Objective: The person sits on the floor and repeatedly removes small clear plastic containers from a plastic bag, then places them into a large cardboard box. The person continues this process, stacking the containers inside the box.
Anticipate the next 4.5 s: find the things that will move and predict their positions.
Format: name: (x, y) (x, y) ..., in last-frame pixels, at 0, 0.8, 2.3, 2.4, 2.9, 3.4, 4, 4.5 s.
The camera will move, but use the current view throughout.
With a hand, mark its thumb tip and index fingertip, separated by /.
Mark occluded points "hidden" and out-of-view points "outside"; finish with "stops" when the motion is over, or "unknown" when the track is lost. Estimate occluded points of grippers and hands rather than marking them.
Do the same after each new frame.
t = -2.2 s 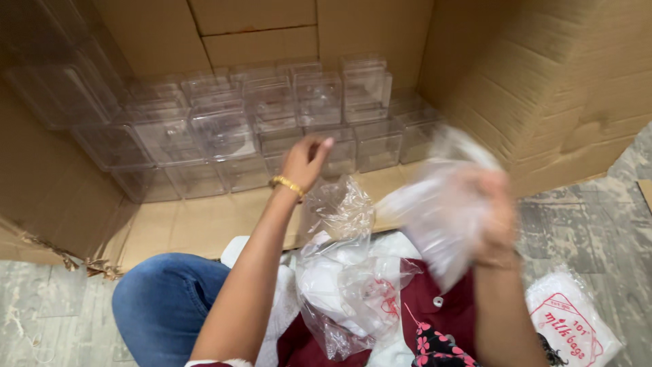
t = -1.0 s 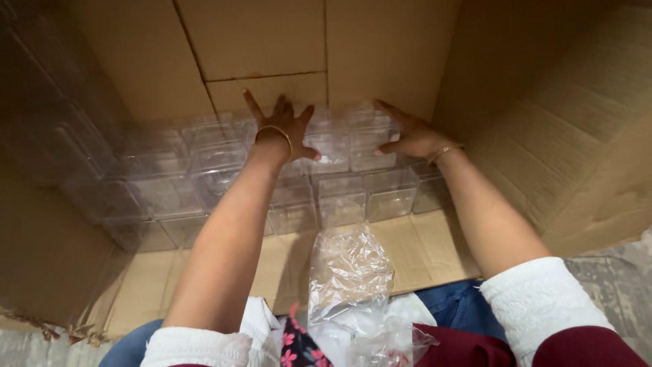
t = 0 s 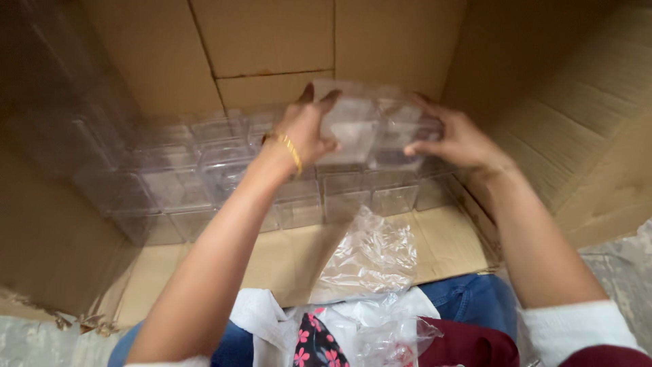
clear plastic bag: (369, 255) (369, 255) (369, 255) (369, 255) (373, 296) (375, 291) (388, 301) (370, 288)
bunch of clear plastic containers: (375, 127) (325, 229) (321, 244) stops
clear plastic container: (224, 171) (224, 171) (246, 174) (240, 173) (241, 246) (245, 254) stops
clear plastic container: (175, 187) (175, 187) (175, 187) (175, 187) (175, 187) (197, 174) (469, 195) (458, 223)
clear plastic container: hidden (274, 141) (274, 141) (274, 141) (274, 141) (274, 141) (274, 141) (274, 127)
left hand: (334, 147)/(337, 87) (282, 206)/(279, 156) (246, 182)/(240, 116) (239, 184)/(233, 113) (244, 252)/(252, 188) (198, 172)/(184, 128) (431, 183)/(431, 143) (271, 115)/(266, 101)
right hand: (406, 157)/(413, 97) (357, 223)/(359, 170) (409, 205)/(405, 167) (396, 203)/(398, 166) (392, 232)/(398, 218) (395, 221)/(403, 222) (375, 267)/(393, 276) (381, 246)/(390, 261)

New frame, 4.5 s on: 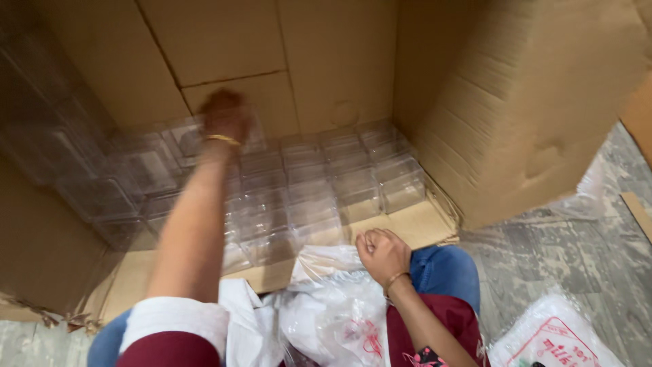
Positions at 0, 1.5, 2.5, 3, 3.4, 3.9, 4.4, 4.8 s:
clear plastic bag: (328, 261) (325, 266) (326, 265) (336, 262) (342, 260) (216, 150) (218, 98) (244, 123)
clear plastic container: (186, 140) (290, 154) (360, 180) (368, 201) (379, 209) hidden hidden hidden
stack of clear plastic containers: hidden hidden hidden hidden hidden (53, 76) (71, 63) (221, 63)
left hand: (247, 121)/(241, 109) (292, 168)/(276, 106) (360, 188)/(343, 159) (365, 202)/(354, 162) unknown
right hand: (361, 235)/(371, 249) (357, 233)/(368, 245) (356, 231)/(367, 241) (370, 229)/(383, 243) (390, 232)/(404, 248) (273, 107)/(285, 76) (159, 32)/outside (233, 82)/(240, 23)

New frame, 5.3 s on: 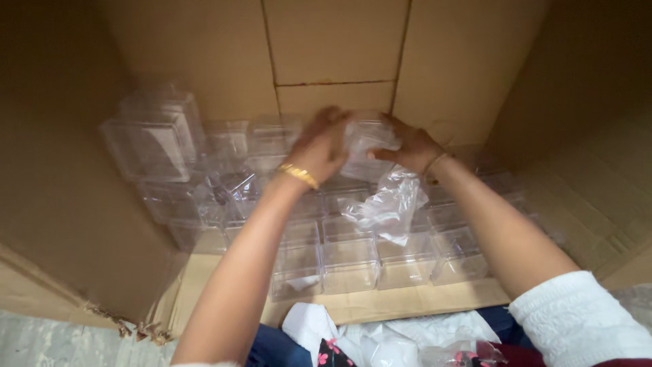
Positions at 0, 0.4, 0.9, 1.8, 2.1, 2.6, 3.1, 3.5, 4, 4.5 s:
clear plastic bag: (389, 204) (382, 193) (331, 188) (423, 221) (425, 222) (428, 226) (392, 206) (304, 205) (383, 172) (425, 254)
stack of clear plastic containers: (367, 146) (364, 146) (373, 136) (380, 165) (378, 163) (376, 162) (376, 159) stops
clear plastic container: (273, 145) (273, 145) (285, 153) (293, 156) (303, 153) (324, 150) stops
clear plastic container: (151, 148) (151, 148) (151, 148) (151, 148) (151, 148) (151, 148) (154, 145) (164, 129) (263, 188) (338, 201)
clear plastic container: (226, 143) (226, 143) (226, 143) (226, 143) (226, 143) (226, 143) (226, 143) (241, 142) (346, 103) (394, 193)
left hand: (341, 157)/(342, 114) (276, 174)/(251, 140) (269, 168)/(253, 136) (296, 171)/(280, 123) (308, 164)/(272, 129) (320, 160)/(299, 126) (166, 129)/(129, 108) (188, 136)/(145, 90) (292, 174)/(253, 120) (340, 195)/(309, 146)
right hand: (369, 156)/(381, 111) (358, 150)/(365, 107) (298, 171)/(286, 121) (388, 176)/(386, 125) (384, 182)/(388, 121) (383, 184)/(390, 122) (324, 156)/(328, 115) (250, 148)/(243, 116) (393, 103)/(384, 78) (426, 194)/(416, 169)

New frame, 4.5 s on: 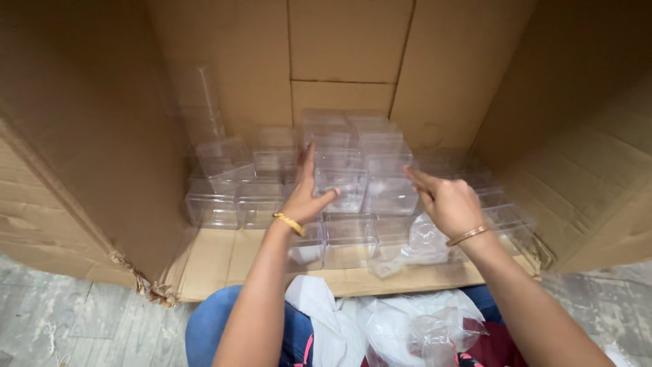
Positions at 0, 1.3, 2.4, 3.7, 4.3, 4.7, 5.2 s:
clear plastic bag: (416, 245) (381, 302) (400, 306) (396, 319) (400, 316) (399, 313) (397, 308)
clear plastic container: (390, 183) (395, 171) stops
clear plastic container: (226, 163) (250, 145) (347, 214) stops
clear plastic container: (194, 102) hidden (193, 105) (199, 129) (202, 138) (223, 204) (232, 226)
left hand: (339, 188)/(312, 142) (245, 153)/(212, 122) (220, 120)/(168, 96) (222, 191)/(208, 157) (206, 134)/(203, 108) (219, 229)/(227, 180) (311, 215)/(306, 166)
right hand: (418, 189)/(409, 167) (390, 242)/(394, 202) (421, 271)/(420, 261) (403, 275)/(403, 271) (406, 277)/(406, 272) (404, 272)/(405, 268) (407, 259)/(406, 257)

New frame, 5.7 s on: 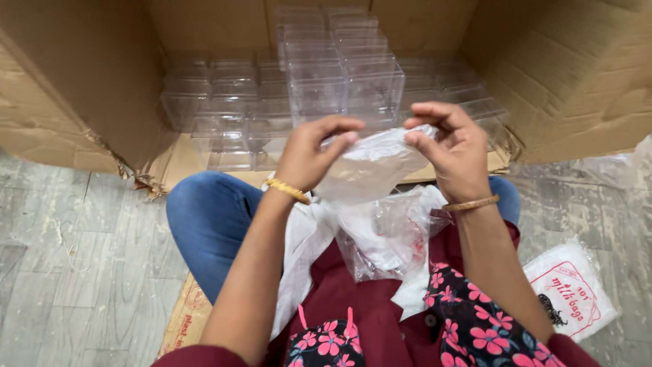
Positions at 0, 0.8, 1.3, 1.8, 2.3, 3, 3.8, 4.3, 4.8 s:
clear plastic bag: (372, 166) (384, 196) (376, 195) (371, 165) (358, 234) (370, 221) (393, 146) (379, 172) (589, 195)
clear plastic container: (374, 94) (374, 94) (374, 94) (374, 94) (374, 94) (374, 94) (387, 118) (377, 156) (588, 193)
left hand: (356, 138)/(363, 125) (340, 179)/(353, 153) (356, 148)/(362, 142) (302, 146)/(337, 169) (336, 182)/(345, 169) (334, 153)/(341, 162) (341, 112)/(342, 100) (342, 135)/(342, 131) (385, 159)/(382, 159)
right hand: (408, 138)/(417, 108) (391, 173)/(387, 165) (385, 174)/(381, 170) (358, 197)/(354, 198) (366, 164)/(371, 141) (376, 156)/(368, 158) (418, 111)/(412, 93) (401, 138)/(391, 136) (621, 230)/(602, 214)

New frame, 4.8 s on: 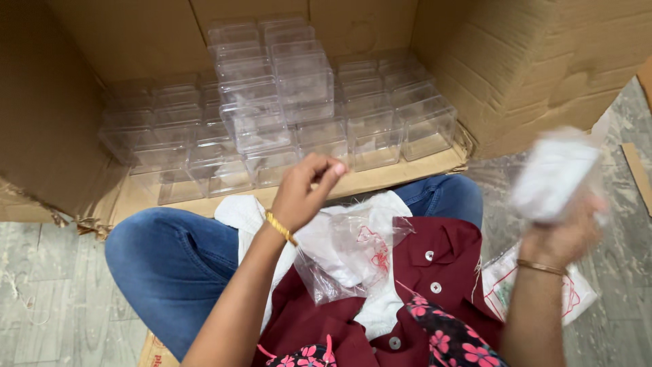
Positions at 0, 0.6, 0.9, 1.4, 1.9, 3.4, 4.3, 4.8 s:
clear plastic bag: (555, 178) (570, 158) (562, 161) stops
clear plastic container: (553, 176) (570, 158) (562, 163) stops
thin white plastic bag: hidden hidden hidden hidden hidden hidden (384, 239) (409, 201)
left hand: (344, 168)/(343, 167) (345, 220)/(351, 204) (330, 218)/(332, 208) (336, 213)/(359, 188) (360, 261)/(364, 199) (341, 241)/(379, 225) (364, 251)/(366, 228) (353, 251)/(353, 235)
right hand: (591, 209)/(572, 195) (525, 174)/(525, 169) (370, 241)/(354, 237) (359, 264)/(359, 252) (382, 224)/(380, 219) (375, 240)/(373, 235) (403, 216)/(406, 213) (447, 170)/(445, 163)

